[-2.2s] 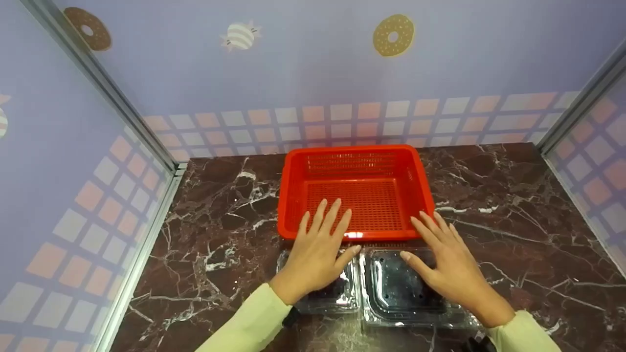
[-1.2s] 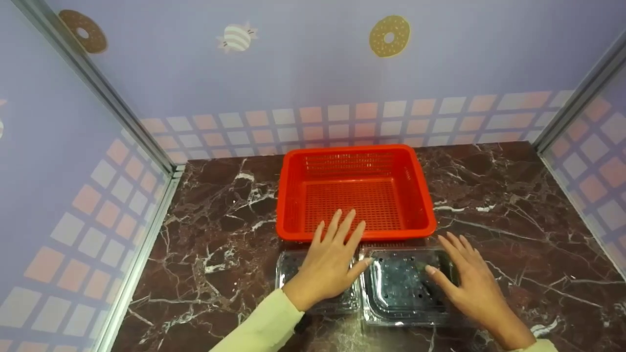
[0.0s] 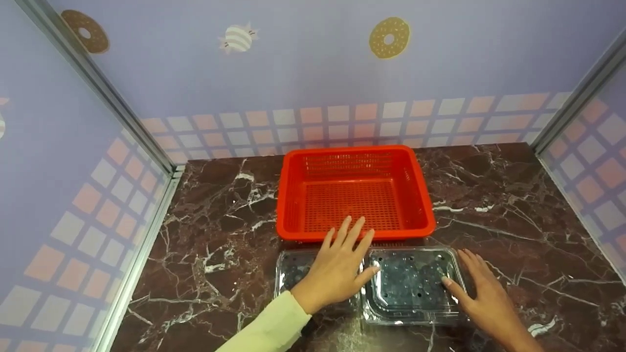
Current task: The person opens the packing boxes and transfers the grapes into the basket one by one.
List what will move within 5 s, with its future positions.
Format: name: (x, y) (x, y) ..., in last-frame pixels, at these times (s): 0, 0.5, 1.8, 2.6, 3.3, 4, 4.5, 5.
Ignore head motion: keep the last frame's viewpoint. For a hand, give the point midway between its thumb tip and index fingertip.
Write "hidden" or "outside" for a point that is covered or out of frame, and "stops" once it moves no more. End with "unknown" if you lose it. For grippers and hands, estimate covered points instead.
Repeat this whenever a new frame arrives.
right hand: (446, 259) (449, 263) (452, 267) (456, 275) (454, 281) (455, 283) (454, 288) (455, 289)

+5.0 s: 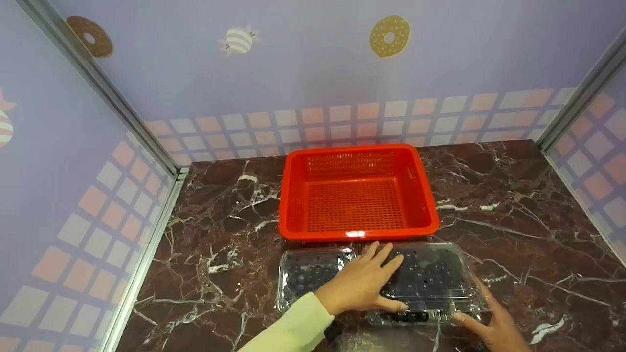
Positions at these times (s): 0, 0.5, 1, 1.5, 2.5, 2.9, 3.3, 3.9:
left hand: (403, 277) (401, 272) (400, 265) (399, 257) (400, 244) (397, 236) (392, 225) (395, 224)

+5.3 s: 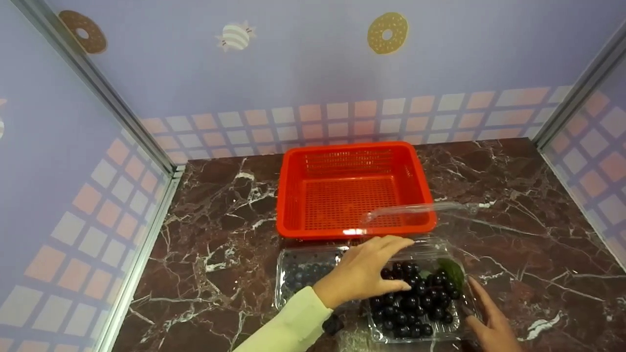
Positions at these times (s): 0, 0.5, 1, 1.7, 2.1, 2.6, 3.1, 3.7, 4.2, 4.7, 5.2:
dark grape bunch with green leaves: (414, 298) (414, 298) (414, 298) (414, 298) (414, 298) (416, 298) (416, 298) (417, 299) (422, 300) (426, 298) (426, 295)
left hand: (409, 260) (411, 270) (411, 275) (412, 282) (414, 286) (414, 292) (411, 296) (412, 304) (415, 302) (407, 294) (405, 289)

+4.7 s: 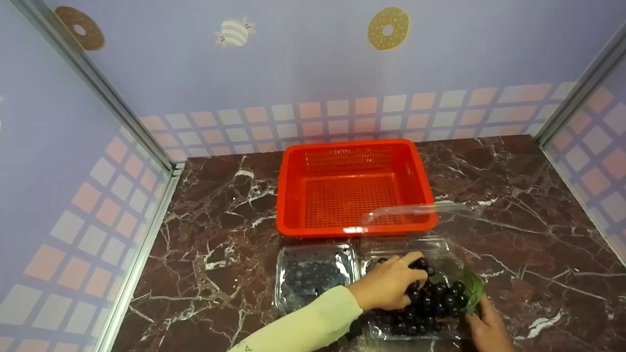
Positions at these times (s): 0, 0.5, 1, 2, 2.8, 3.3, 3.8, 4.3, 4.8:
dark grape bunch with green leaves: (426, 297) (427, 294) (428, 291) (433, 283) (426, 277) (418, 274) (409, 274) (399, 272) (388, 266)
left hand: (408, 293) (406, 287) (405, 284) (403, 274) (393, 268) (384, 267) (374, 266) (364, 265) (353, 261)

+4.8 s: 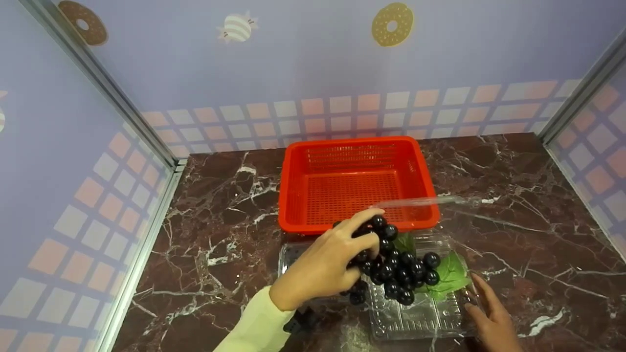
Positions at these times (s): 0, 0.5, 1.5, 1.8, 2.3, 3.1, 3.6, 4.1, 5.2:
dark grape bunch with green leaves: (390, 263) (379, 253) (362, 226) (358, 213) (352, 190) (350, 173) (348, 166) (346, 168) (343, 173)
left hand: (355, 258) (346, 249) (331, 223) (328, 213) (324, 195) (324, 174) (324, 166) (325, 166) (324, 171)

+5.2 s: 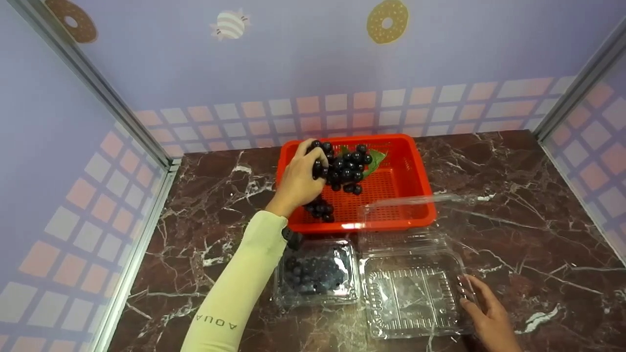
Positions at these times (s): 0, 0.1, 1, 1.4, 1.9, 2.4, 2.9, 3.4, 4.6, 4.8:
dark grape bunch with green leaves: (338, 172) (339, 172) (337, 178) (338, 182) (337, 193) stops
left hand: (320, 170) (320, 171) (321, 175) (323, 175) (330, 162) (333, 166) (332, 171) (334, 176) (330, 198) (330, 205)
right hand: (459, 283) (459, 282) (459, 281) (458, 281) (458, 281) (457, 280) (465, 277) (472, 271) (433, 261) (427, 259)

